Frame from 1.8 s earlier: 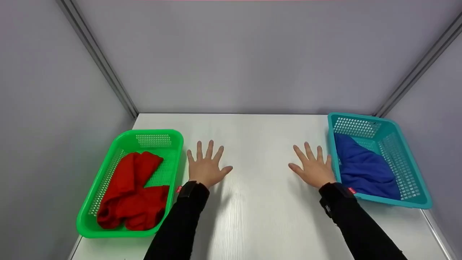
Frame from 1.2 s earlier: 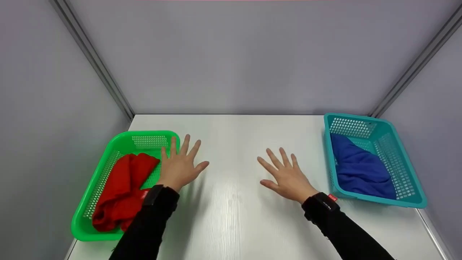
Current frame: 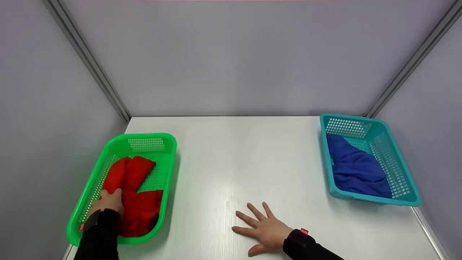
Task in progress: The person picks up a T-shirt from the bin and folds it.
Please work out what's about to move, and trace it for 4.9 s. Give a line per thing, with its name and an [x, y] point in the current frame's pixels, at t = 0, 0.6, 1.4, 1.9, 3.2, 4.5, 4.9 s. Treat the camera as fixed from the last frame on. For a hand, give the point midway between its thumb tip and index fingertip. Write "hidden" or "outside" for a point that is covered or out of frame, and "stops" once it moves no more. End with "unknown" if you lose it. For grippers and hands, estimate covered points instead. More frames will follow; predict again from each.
red T-shirt: [132, 195] [133, 181] [220, 127] [237, 184] [239, 179] [241, 191] [243, 190]
left hand: [118, 201] [114, 143] [212, 72] [235, 153] [210, 196] [220, 196] [234, 172]
right hand: [240, 242] [240, 241] [239, 240] [239, 242] [294, 177] [300, 203] [286, 212]

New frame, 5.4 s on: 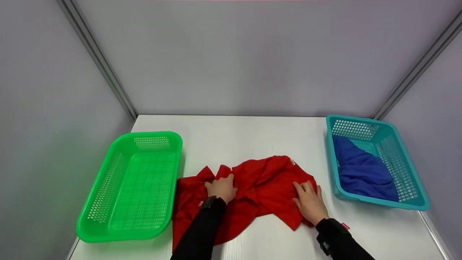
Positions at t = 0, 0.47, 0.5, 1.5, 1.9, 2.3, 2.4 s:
red T-shirt: [245, 194] [246, 196] [246, 196] [235, 203] [232, 203] [240, 188] hidden
left hand: [233, 185] [243, 183] [244, 183] [228, 199] [221, 187] [203, 154] unknown
right hand: [293, 192] [298, 186] [297, 185] [273, 206] [279, 205] [313, 167] unknown

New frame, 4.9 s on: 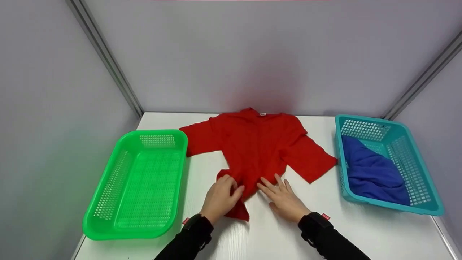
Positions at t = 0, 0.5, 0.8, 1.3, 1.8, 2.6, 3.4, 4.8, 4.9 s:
red T-shirt: [254, 152] [249, 154] [250, 154] [249, 156] [250, 163] [249, 166] [246, 173] [265, 174] [265, 174]
left hand: [236, 190] [195, 175] [192, 175] [183, 160] [204, 170] [209, 208] [245, 217] [207, 192] [202, 190]
right hand: [263, 195] [268, 192] [266, 188] [271, 186] [282, 188] [306, 189] [287, 192] [303, 185] [304, 183]

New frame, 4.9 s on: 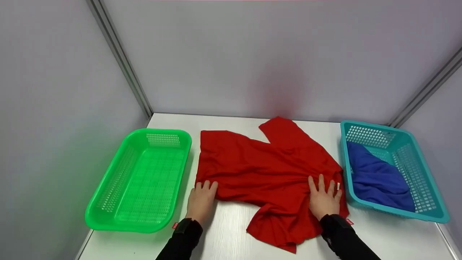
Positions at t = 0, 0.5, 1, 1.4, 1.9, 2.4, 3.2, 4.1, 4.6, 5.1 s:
left hand: [208, 190] [197, 182] [210, 194] [213, 203] [209, 192] [193, 189] [179, 175] [189, 173] [192, 164] [197, 166]
right hand: [308, 187] [270, 223] [304, 196] [295, 219] [333, 194] [335, 206] [367, 182] [360, 170] [335, 150] [320, 162]

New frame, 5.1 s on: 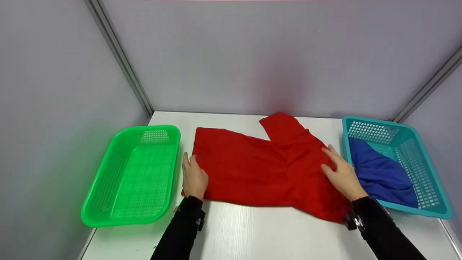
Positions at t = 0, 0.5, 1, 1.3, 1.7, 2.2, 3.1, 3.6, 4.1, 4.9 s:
red T-shirt: [267, 173] [266, 174] [266, 179] [265, 180] [265, 183] [266, 189] [267, 198] [268, 200] [267, 202] [269, 206]
left hand: [198, 164] [212, 195] [204, 205] [205, 193] [210, 186] [208, 191] [207, 190] [206, 194] [207, 192] [204, 187]
right hand: [322, 158] [311, 203] [319, 207] [316, 199] [309, 187] [309, 192] [308, 188] [307, 192] [313, 183] [315, 178]

